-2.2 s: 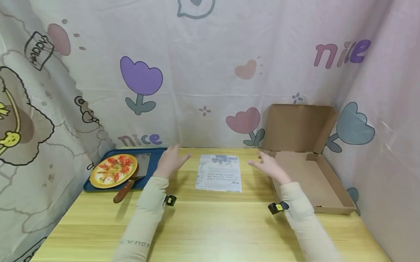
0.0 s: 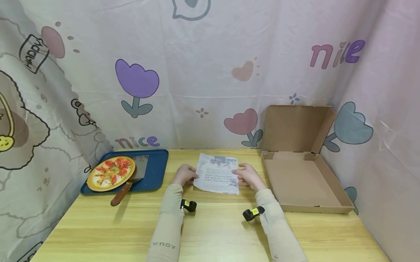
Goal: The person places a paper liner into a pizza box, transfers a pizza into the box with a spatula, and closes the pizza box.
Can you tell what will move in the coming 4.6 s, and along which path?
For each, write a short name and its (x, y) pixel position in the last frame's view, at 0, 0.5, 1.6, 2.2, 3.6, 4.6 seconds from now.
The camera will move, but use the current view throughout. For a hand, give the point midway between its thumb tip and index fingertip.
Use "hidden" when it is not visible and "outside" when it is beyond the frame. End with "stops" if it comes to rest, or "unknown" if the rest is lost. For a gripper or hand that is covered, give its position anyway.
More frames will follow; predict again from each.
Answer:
white printed paper liner: (217, 174) (213, 165) (221, 156) (234, 155) (272, 164) (289, 164)
left hand: (193, 176) (189, 173) (197, 167) (208, 164) (246, 171) (270, 171)
right hand: (232, 169) (239, 161) (321, 165) (341, 178) (333, 184) (334, 185)

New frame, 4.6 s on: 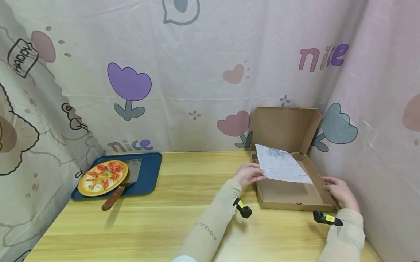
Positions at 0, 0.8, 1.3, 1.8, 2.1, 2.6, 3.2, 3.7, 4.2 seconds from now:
white printed paper liner: (281, 164) (288, 172) (288, 174) (290, 177) (290, 178) (289, 178) (289, 179) (284, 179) (284, 179)
left hand: (262, 172) (272, 175) (273, 176) (272, 178) (271, 179) (271, 181) (267, 176) (260, 175) (249, 180)

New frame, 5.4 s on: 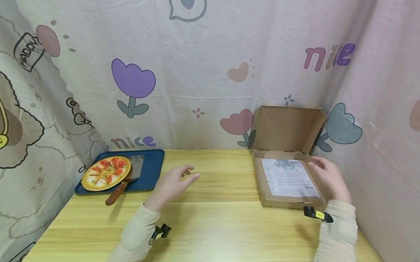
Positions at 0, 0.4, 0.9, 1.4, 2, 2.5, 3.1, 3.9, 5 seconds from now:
left hand: (193, 173) (168, 167) (132, 160) (104, 162) (87, 162) (77, 169) (72, 186) (72, 196) (75, 194)
right hand: (310, 161) (291, 158) (267, 160) (248, 158) (228, 159) (217, 160) (198, 165) (179, 170) (129, 184)

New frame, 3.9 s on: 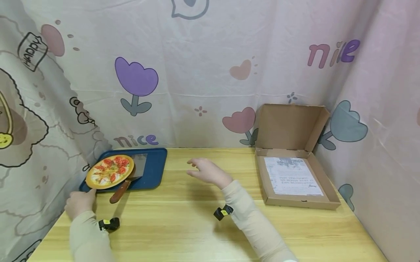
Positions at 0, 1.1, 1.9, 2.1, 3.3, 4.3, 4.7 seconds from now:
metal spatula with wooden handle: (131, 178) (131, 178) (131, 178) (132, 177) (141, 168) (146, 169) (151, 169)
right hand: (182, 168) (132, 183) (100, 199) (98, 204) (131, 183) (150, 175) (158, 176)

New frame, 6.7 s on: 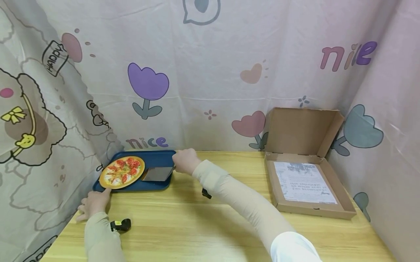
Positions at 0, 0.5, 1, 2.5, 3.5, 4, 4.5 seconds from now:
metal spatula with wooden handle: (164, 173) (160, 175) (158, 176) (146, 176) (142, 176) (144, 176) (152, 175)
small round pizza: (122, 172) (122, 172) (122, 172) (123, 172) (123, 171) (123, 171) (130, 170)
right hand: (173, 168) (168, 171) (165, 174) (150, 177) (144, 177) (146, 178) (154, 176)

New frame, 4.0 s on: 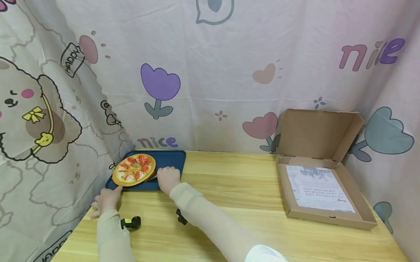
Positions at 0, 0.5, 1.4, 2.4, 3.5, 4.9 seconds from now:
metal spatula with wooden handle: (154, 175) (162, 175) (170, 173) (176, 173) (178, 172) (189, 170)
small round pizza: (134, 170) (141, 169) (148, 168) (154, 167) (155, 166) (163, 168)
right hand: (156, 177) (163, 176) (174, 177) (181, 176) (183, 175) (195, 174)

